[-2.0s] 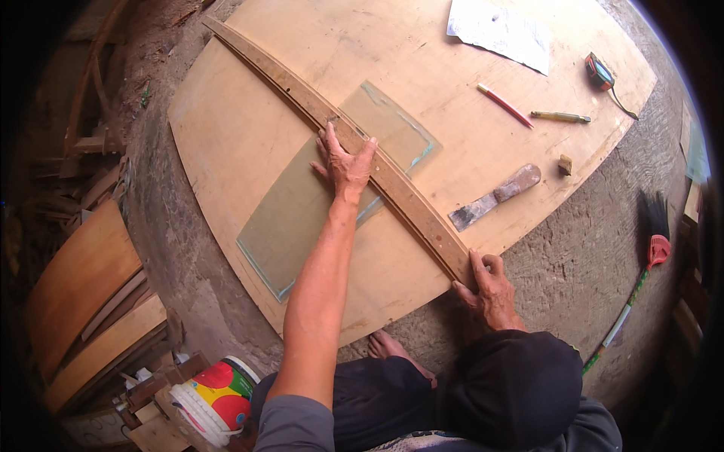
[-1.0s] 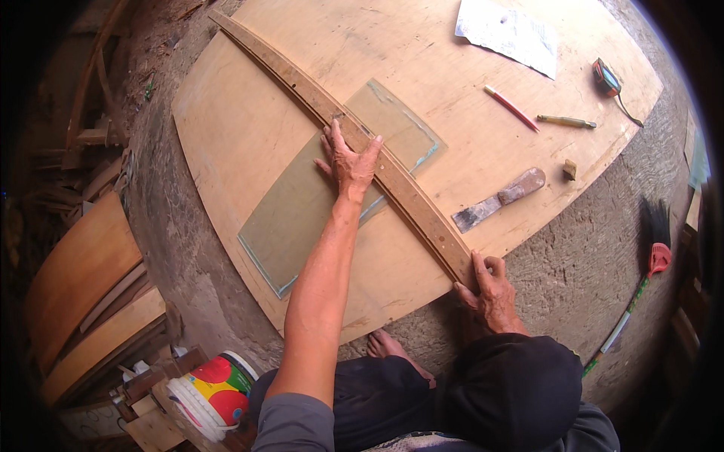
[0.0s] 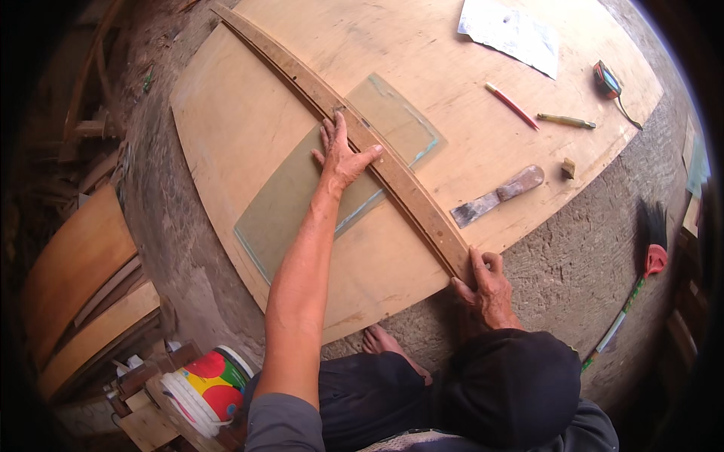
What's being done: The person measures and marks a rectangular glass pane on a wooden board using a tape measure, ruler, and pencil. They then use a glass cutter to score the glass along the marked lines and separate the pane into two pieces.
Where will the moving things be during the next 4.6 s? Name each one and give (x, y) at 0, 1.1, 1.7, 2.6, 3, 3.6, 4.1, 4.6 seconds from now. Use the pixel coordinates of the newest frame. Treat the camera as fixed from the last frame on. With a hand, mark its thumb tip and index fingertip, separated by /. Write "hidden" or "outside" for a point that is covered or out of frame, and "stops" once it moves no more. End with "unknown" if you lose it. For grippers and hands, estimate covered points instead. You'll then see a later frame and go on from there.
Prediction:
brass glass cutter: (567, 121) (567, 121) (573, 95) (489, 123) (449, 148) (475, 185) (440, 199) (431, 180)

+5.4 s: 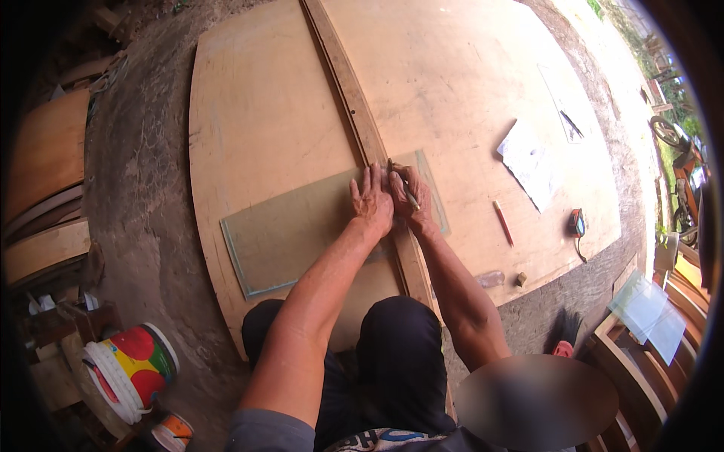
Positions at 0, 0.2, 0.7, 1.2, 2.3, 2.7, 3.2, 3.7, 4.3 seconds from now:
brass glass cutter: (405, 188) (404, 185) (404, 179) (403, 178) (405, 178) (396, 178) stops

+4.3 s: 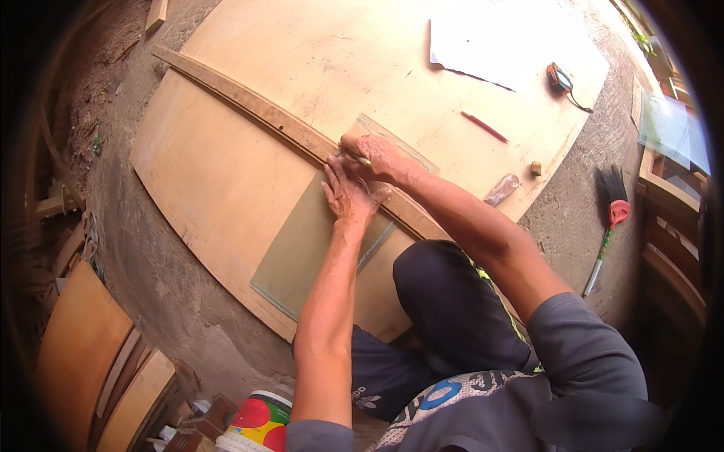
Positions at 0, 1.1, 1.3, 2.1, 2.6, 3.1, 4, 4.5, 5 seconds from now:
long wooden straightedge: (402, 207) (402, 207) (402, 207) (383, 171) (408, 54) (451, 77) stops
brass glass cutter: (356, 157) (435, 217) (438, 217) (445, 216) (507, 108) (512, 157) (496, 154) stops
narrow glass offcut: hidden hidden hidden hidden (389, 158) (389, 158) (389, 158) (388, 154) (493, 108)
right hand: (348, 161)/(352, 153) (431, 225)/(426, 211) (431, 224)/(429, 213) (436, 218)/(453, 198) (498, 116)/(508, 100) (490, 157)/(466, 148) (382, 132)/(376, 104) (398, 149)/(397, 131) (493, 91)/(487, 87)

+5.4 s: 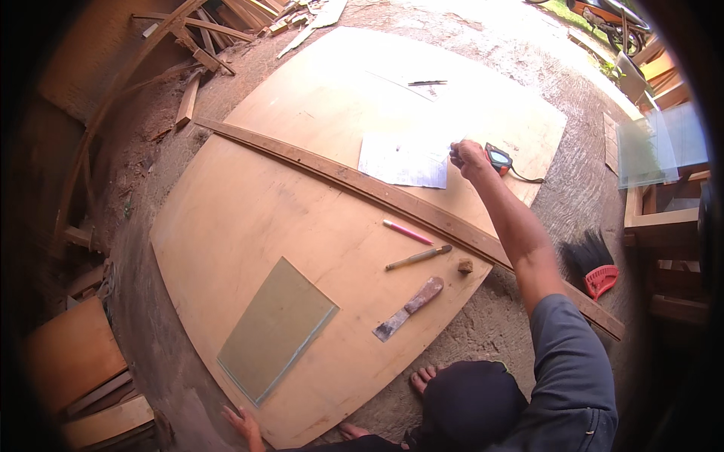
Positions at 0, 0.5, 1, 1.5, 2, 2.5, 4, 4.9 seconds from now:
rectangular glass pane: (276, 330) (276, 330) (276, 330) (279, 333) (279, 315) (289, 293) (291, 302) (291, 302)
narrow glass offcut: (446, 134) (454, 116) stops
red pencil: (407, 233) (407, 233) (407, 233) (407, 233) (407, 233) (407, 233) (404, 224) (456, 185)
left hand: (240, 407)/(222, 405) (253, 411)/(244, 411) (282, 380)/(299, 373) (277, 377)/(296, 368) (258, 358)/(273, 354) (246, 321)/(260, 316) (284, 352)/(281, 345) (285, 363)/(282, 354)
right hand: (451, 144)/(452, 144) (415, 142)/(418, 132) (296, 271)/(286, 263) (288, 276)/(282, 263) (311, 261)/(314, 250) (348, 273)/(354, 266) (416, 222)/(414, 217) (456, 188)/(453, 178)

